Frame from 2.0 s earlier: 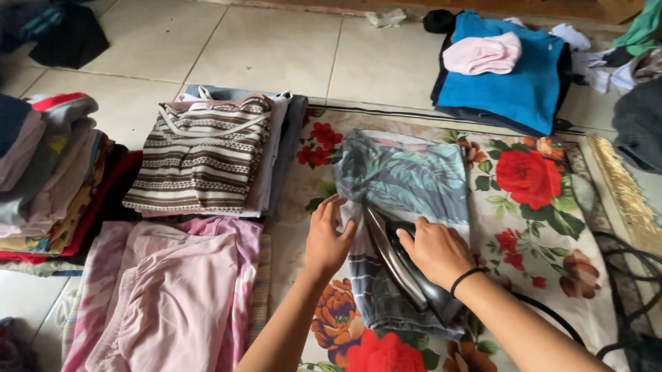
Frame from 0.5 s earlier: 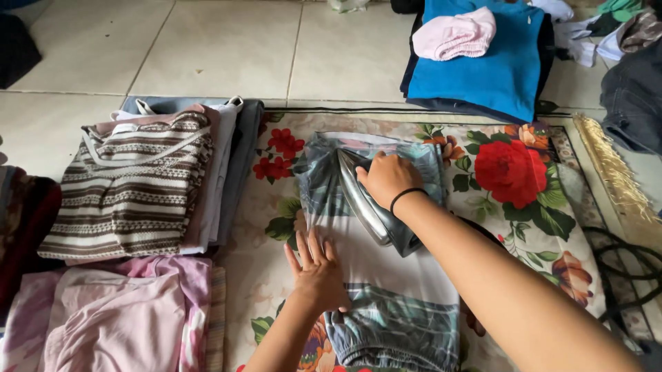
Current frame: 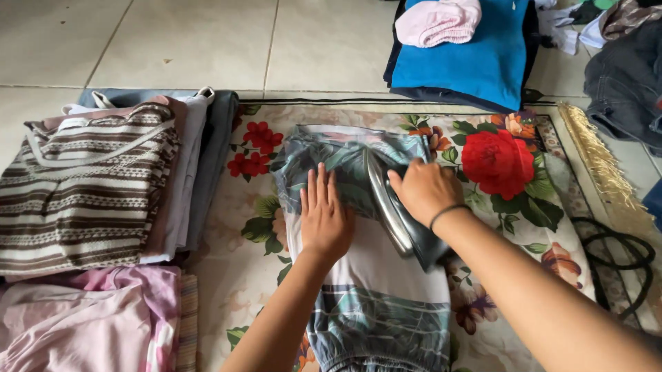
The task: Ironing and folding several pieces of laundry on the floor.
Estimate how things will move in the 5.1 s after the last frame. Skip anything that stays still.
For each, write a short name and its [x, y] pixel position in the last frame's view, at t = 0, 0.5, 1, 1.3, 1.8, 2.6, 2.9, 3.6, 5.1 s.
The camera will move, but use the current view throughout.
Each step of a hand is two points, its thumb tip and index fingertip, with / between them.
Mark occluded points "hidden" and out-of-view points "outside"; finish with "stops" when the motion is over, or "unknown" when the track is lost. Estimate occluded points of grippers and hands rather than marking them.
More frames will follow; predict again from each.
black and silver clothes iron: [403, 209] [419, 216] [361, 229] [332, 210] [356, 263] [549, 140] [552, 171] stops
teal leaf-print shorts with white band: [367, 253] [367, 253] [367, 253] [367, 253] [367, 253] [367, 253] [367, 253] [359, 251] [374, 297]
left hand: [351, 207]/[329, 172] [349, 199]/[321, 168] [275, 181]/[264, 152] [262, 210]/[258, 178] [303, 238]/[296, 205] [385, 230]/[366, 191] [365, 276]/[362, 234] [317, 361]/[339, 325] [339, 279]/[322, 272]
right hand: [391, 172]/[416, 175] [406, 181]/[434, 181] [348, 195]/[376, 192] [319, 177]/[344, 172] [348, 233]/[373, 220] [535, 162]/[545, 166] [539, 194]/[535, 197] outside/[397, 333] [436, 284]/[435, 257]

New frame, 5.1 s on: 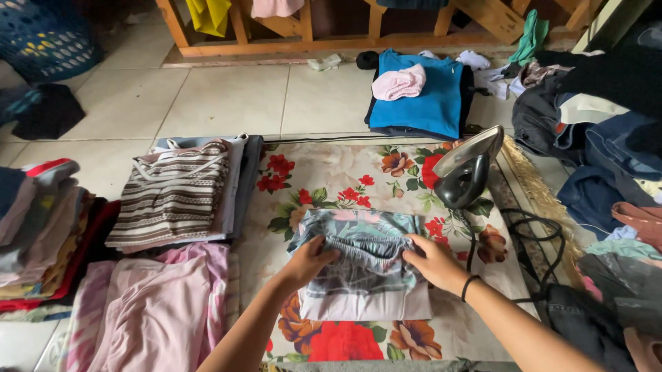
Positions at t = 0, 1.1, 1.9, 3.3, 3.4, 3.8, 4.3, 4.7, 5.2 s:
black and silver clothes iron: [468, 169] [468, 169] [462, 169] [349, 284] [333, 268] [355, 296] [379, 293] [392, 278] [430, 287]
teal leaf-print shorts with white band: [362, 265] [356, 250] stops
left hand: [337, 254]/[326, 253] [356, 241]/[354, 215] [415, 219]/[410, 195] [263, 245]/[251, 223] [264, 247]/[253, 226] [259, 246]/[250, 225] [311, 257]/[305, 232] [330, 277]/[321, 247] [343, 269]/[329, 242]
right hand: [405, 253]/[405, 237] [363, 246]/[362, 217] [454, 193]/[482, 185] [328, 264]/[346, 249] [314, 248]/[333, 238] [338, 277]/[350, 256] [366, 275]/[378, 255] [382, 253]/[395, 238] [425, 261]/[438, 243]

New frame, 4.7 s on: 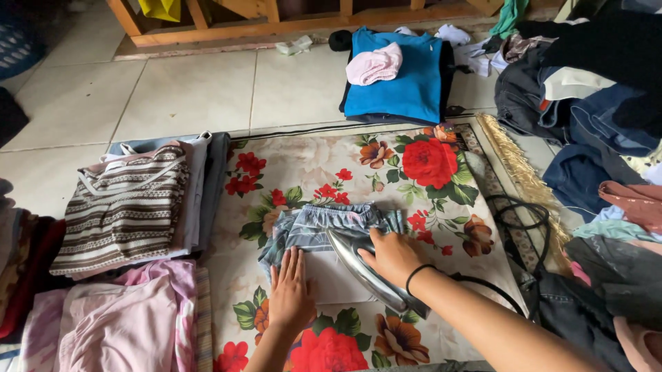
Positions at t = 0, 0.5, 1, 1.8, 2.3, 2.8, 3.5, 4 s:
black and silver clothes iron: [376, 273] [420, 279] [453, 149] [439, 179] stops
teal leaf-print shorts with white band: [331, 253] [331, 253] [331, 253] [331, 253] [344, 254] [131, 338] [116, 371] outside
left hand: [311, 279]/[299, 248] [324, 270]/[308, 242] [399, 215]/[387, 188] [300, 246]/[275, 225] [308, 248]/[296, 241] outside/[79, 365] outside outside
right hand: [363, 251]/[376, 234] [408, 256]/[422, 236] [464, 145]/[474, 150] [415, 240]/[437, 230] [379, 244]/[384, 240] [183, 257]/[170, 243] [142, 291]/[139, 267] [100, 362]/[81, 337]

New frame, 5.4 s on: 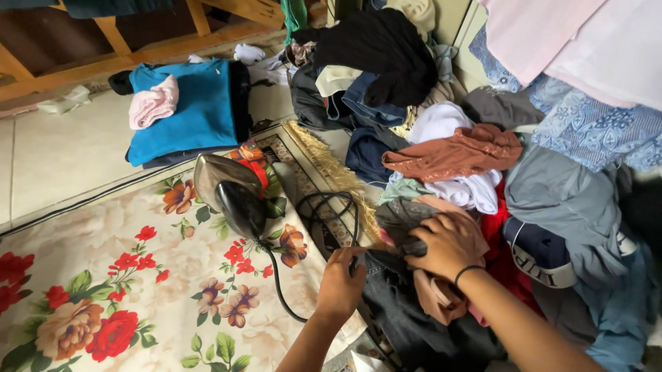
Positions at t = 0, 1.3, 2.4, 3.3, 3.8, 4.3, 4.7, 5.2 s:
white shorts with red and blue print: [463, 191] [455, 190] [556, 36] outside outside outside outside outside
dark gray garment: [405, 224] [462, 234] [462, 234] [462, 234] [462, 234] [462, 234] [462, 234] hidden
left hand: [361, 264]/[362, 250] [391, 206]/[393, 192] [536, 113]/[484, 29] outside outside outside/[111, 332] outside outside
right hand: [407, 258]/[409, 231] [405, 209]/[405, 192] outside [82, 142]/[89, 112] [190, 328]/[191, 309] [132, 361]/[132, 352] [72, 356]/[126, 329] outside/[4, 301]

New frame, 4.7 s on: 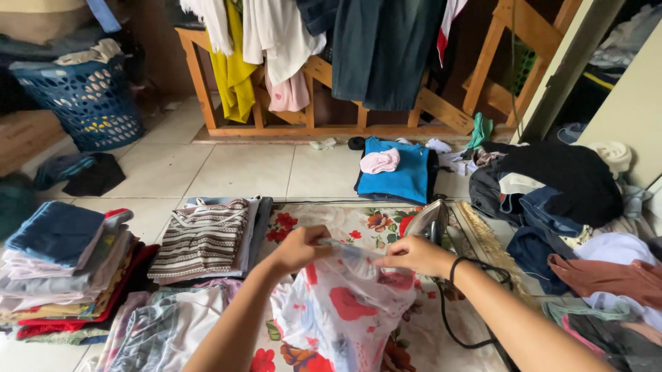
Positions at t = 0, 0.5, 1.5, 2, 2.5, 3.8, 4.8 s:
white shorts with red and blue print: [341, 308] [356, 266] [346, 227] [341, 261] [340, 259] [338, 230] [343, 220]
left hand: [333, 253]/[326, 247] [310, 226]/[310, 226] [274, 199]/[271, 202] [271, 180]/[281, 183] [296, 212]/[283, 214] [259, 179]/[271, 184] [259, 168]/[261, 167]
right hand: [379, 265]/[394, 268] [385, 218]/[385, 227] [400, 184]/[398, 187] [388, 178]/[382, 182] [389, 218]/[386, 221] [417, 197]/[407, 198] [418, 170]/[409, 162]

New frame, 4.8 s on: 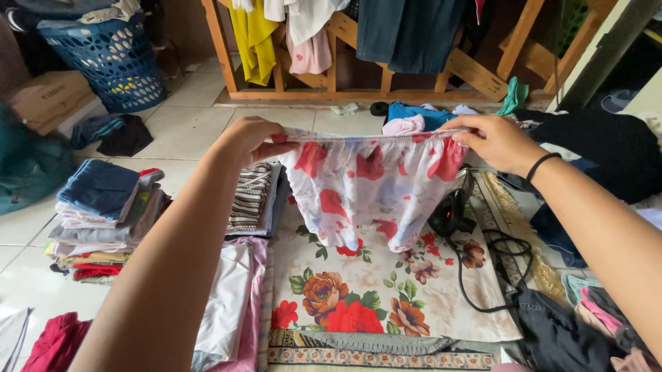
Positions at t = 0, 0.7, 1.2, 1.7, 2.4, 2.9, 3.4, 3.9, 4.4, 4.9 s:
white shorts with red and blue print: [370, 189] [366, 215] [359, 221] [369, 155] [371, 247] [374, 255] [370, 262] [373, 250] stops
left hand: [285, 133]/[287, 133] [282, 156]/[286, 156] [292, 161]/[295, 164] [298, 160]/[300, 156] [325, 312]/[325, 310] [333, 247]/[319, 244] [303, 252]/[296, 254] [323, 221]/[318, 211] [325, 228]/[338, 213] [356, 262]/[379, 251]
right hand: [454, 139]/[444, 130] [457, 163]/[456, 156] [416, 159]/[415, 150] [420, 168]/[425, 161] [435, 308]/[438, 301] [397, 249]/[415, 242] [436, 257]/[445, 261] [392, 217]/[393, 206] [408, 240]/[411, 230] [423, 257]/[419, 248]

